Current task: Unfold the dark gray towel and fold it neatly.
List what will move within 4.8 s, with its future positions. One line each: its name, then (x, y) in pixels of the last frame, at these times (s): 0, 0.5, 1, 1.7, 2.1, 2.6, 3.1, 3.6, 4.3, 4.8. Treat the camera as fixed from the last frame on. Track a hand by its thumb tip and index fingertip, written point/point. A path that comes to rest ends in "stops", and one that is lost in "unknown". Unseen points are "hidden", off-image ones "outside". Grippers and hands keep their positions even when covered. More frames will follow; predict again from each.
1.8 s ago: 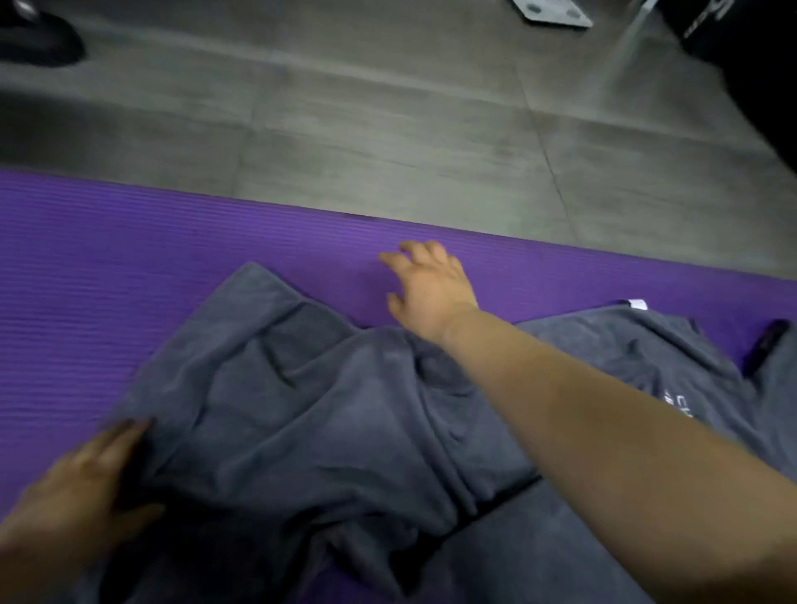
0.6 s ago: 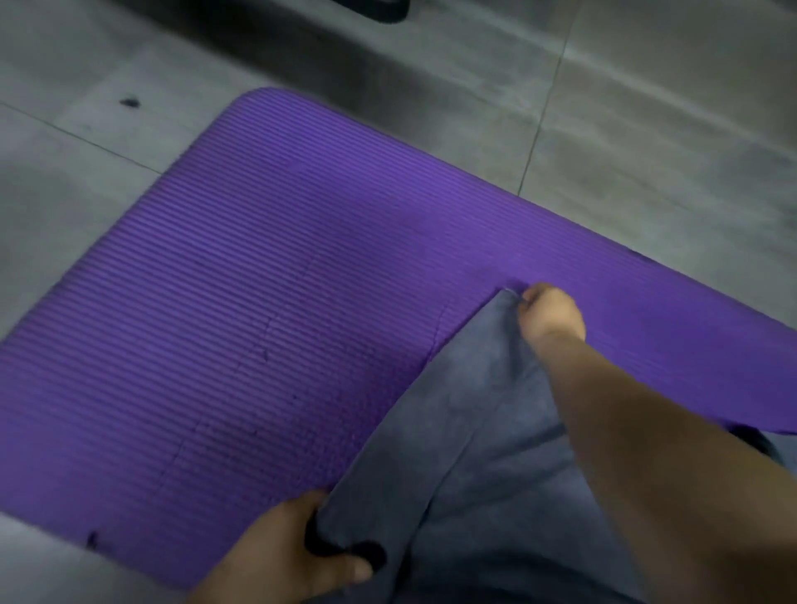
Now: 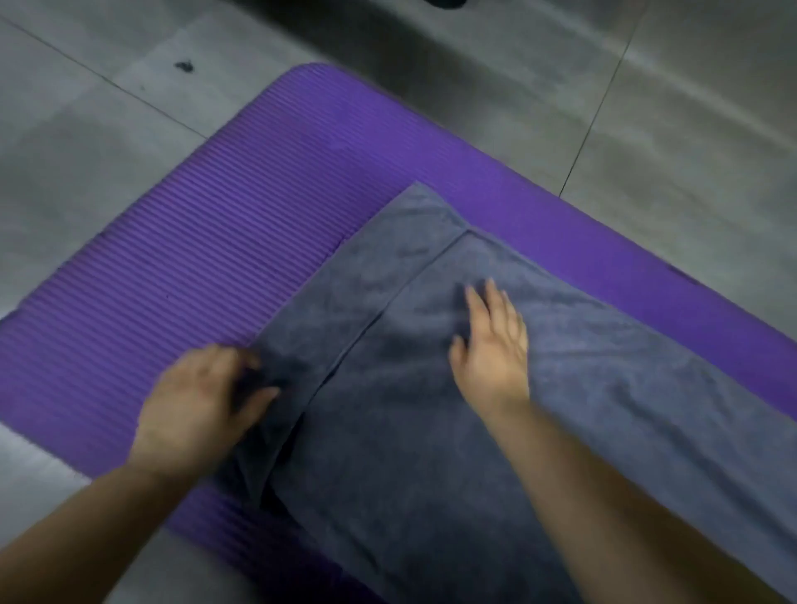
dark gray towel: (610, 448) (589, 464) (608, 482) (603, 466) (592, 483) (636, 491) (622, 477) (640, 499) (639, 504) (655, 516)
left hand: (277, 392)/(248, 376) (330, 445)/(320, 448) (420, 229)/(430, 221) (425, 268)/(420, 229) (242, 450)/(211, 420) (235, 446)/(182, 369) (625, 601)/(596, 554) outside (569, 541)/(574, 488) (293, 400)/(237, 361)
right hand: (460, 332)/(469, 294) (462, 376)/(486, 347) (487, 403)/(503, 383) (485, 404)/(504, 381) (477, 403)/(496, 379) (482, 462)/(475, 417) outside outside (703, 584)/(714, 537) (531, 503)/(535, 447)

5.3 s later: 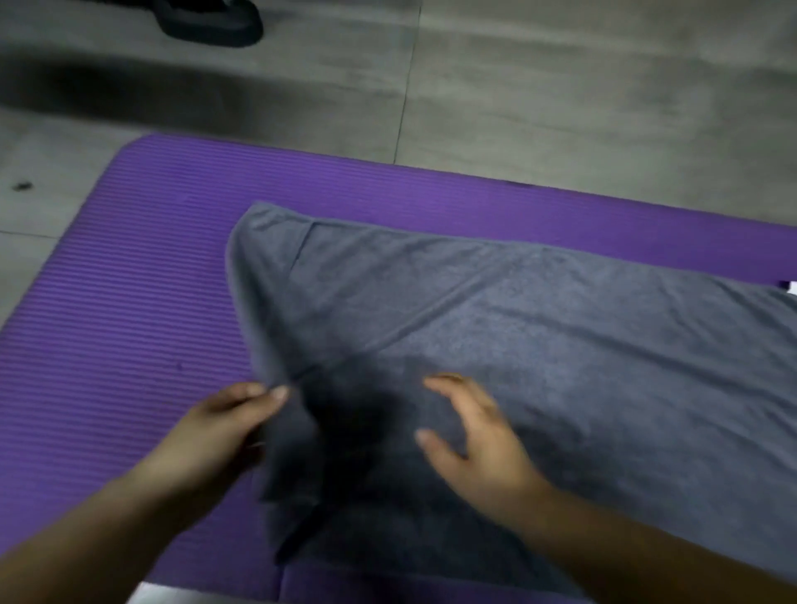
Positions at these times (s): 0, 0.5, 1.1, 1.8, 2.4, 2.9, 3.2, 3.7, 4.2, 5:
dark gray towel: (560, 386) (589, 392) (617, 411) (719, 416) (708, 427) outside outside (542, 150) (736, 15) (503, 388)
left hand: (302, 392)/(295, 415) (406, 336)/(417, 329) (420, 280)/(418, 276) outside outside/(657, 549) (661, 146)/(737, 131) unknown
right hand: (410, 426)/(410, 373) (489, 409)/(469, 407) (647, 518)/(648, 502) outside outside outside unknown

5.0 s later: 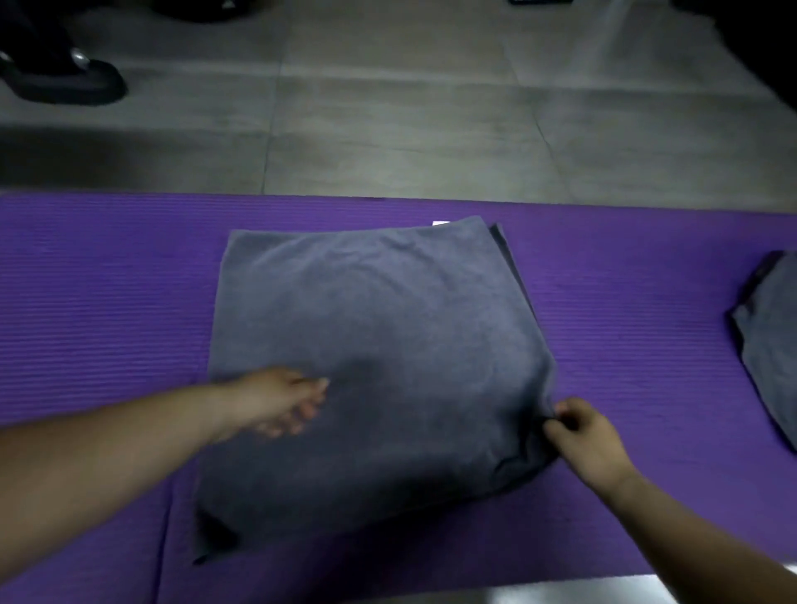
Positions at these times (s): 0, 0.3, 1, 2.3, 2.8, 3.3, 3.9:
dark gray towel: (374, 374) (375, 351) (303, 367) (296, 369) (286, 386) (317, 381) (328, 382)
left hand: (330, 384)/(327, 405) (539, 346)/(497, 336) (245, 351)/(243, 352) (232, 266)/(228, 267) (251, 229)/(229, 223) (266, 264)/(273, 242) (316, 219)/(317, 201)
right hand: (542, 428)/(549, 428) (520, 434)/(507, 421) (226, 504)/(246, 467) (194, 528)/(200, 555) (310, 522)/(316, 487) (382, 524)/(363, 514) (363, 480)/(375, 487)

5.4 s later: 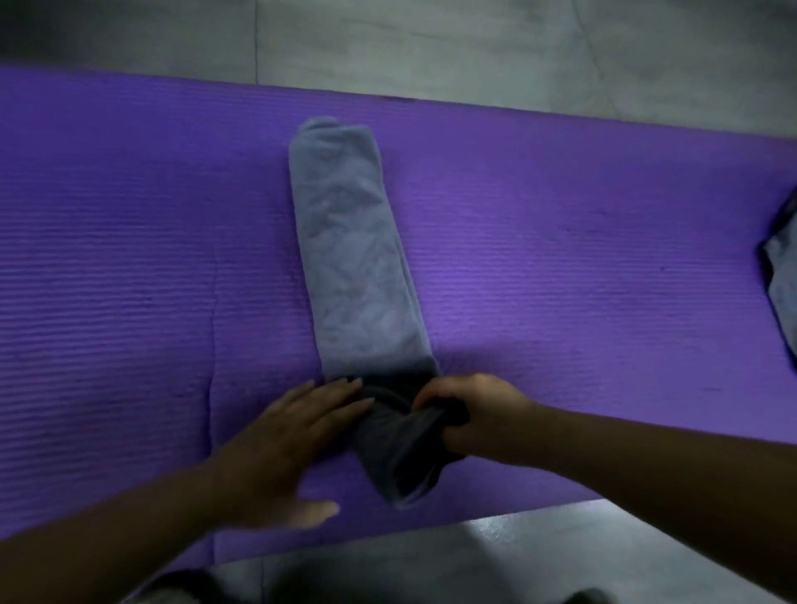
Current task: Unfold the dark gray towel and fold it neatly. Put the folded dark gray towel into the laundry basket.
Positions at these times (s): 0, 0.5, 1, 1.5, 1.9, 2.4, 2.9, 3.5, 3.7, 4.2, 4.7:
dark gray towel: (367, 311) (343, 300) (345, 285) (346, 280) (339, 304) (324, 298) (336, 296) hidden hidden hidden hidden
left hand: (350, 495)/(387, 390) (334, 424)/(338, 361) (347, 349)/(313, 279) (311, 353)/(333, 301) (321, 395)/(323, 326) (313, 302)/(274, 263) (332, 290)/(307, 287) unknown
right hand: (432, 420)/(398, 398) (401, 441)/(378, 363) (379, 302)/(385, 300) (404, 314)/(377, 306) (387, 376)/(352, 302) (359, 287)/(360, 288) (368, 280)/(376, 293) unknown

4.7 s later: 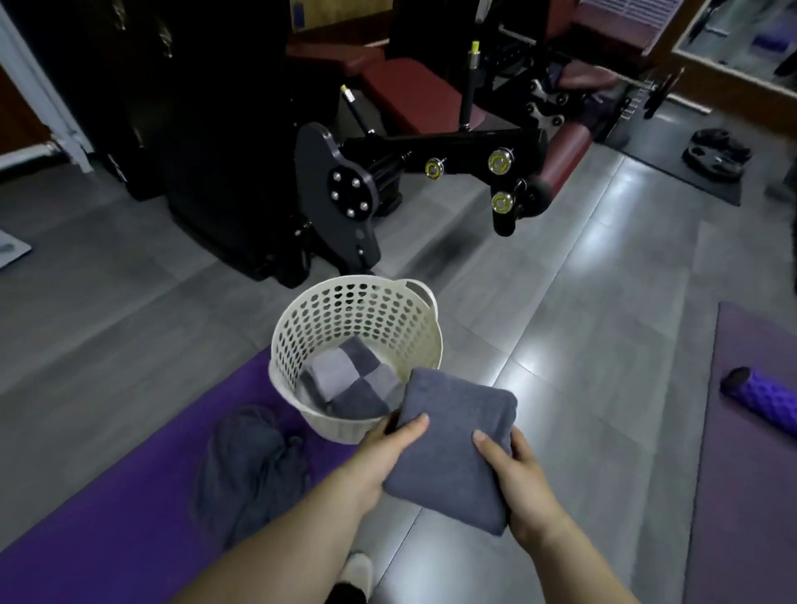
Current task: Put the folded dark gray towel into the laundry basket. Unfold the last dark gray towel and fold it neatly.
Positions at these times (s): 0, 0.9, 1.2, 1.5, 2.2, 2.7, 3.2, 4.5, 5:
dark gray towel: (453, 448) (387, 355) (386, 375) (380, 374) (382, 376) (368, 380) stops
dark gray towel: (252, 473) (252, 473) (252, 473) (252, 473) (252, 473) (252, 473) (242, 481) outside outside
left hand: (428, 416)/(431, 408) (355, 405)/(330, 422) (363, 413)/(333, 420) (364, 414)/(333, 421) (363, 409)/(338, 409) (308, 472)/(286, 472) (281, 523)/(253, 526) outside unknown
right hand: (470, 436)/(474, 423) (387, 345)/(387, 341) (385, 368)/(383, 364) (381, 364)/(376, 365) (382, 380)/(363, 371) (302, 407)/(294, 414) (305, 508)/(291, 500) outside outside

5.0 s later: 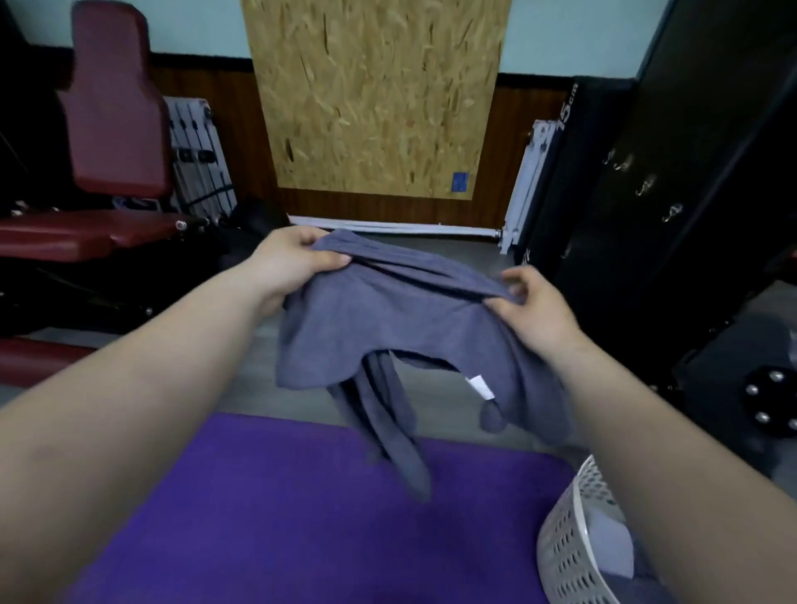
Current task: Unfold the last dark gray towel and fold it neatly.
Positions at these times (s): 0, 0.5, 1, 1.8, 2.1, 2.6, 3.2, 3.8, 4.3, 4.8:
dark gray towel: (411, 330) (284, 374) (351, 354) (390, 425) (343, 468) (232, 434) (135, 403) (241, 511) (266, 524) (279, 518)
left hand: (352, 258)/(351, 248) (315, 249)/(316, 212) (291, 331)/(293, 335) (283, 329)/(301, 329) (300, 368)/(312, 369) (127, 380)/(142, 374) (31, 404)/(12, 408) (182, 444)/(176, 428) (253, 518)/(252, 502) (267, 533)/(275, 503)
right hand: (484, 300)/(490, 279) (332, 285)/(328, 301) (355, 267)/(353, 280) (476, 307)/(478, 322) (340, 391)/(339, 374) (218, 311)/(204, 303) (223, 396)/(211, 400) (304, 464)/(317, 443) (364, 536)/(379, 528) (386, 471)/(402, 459)

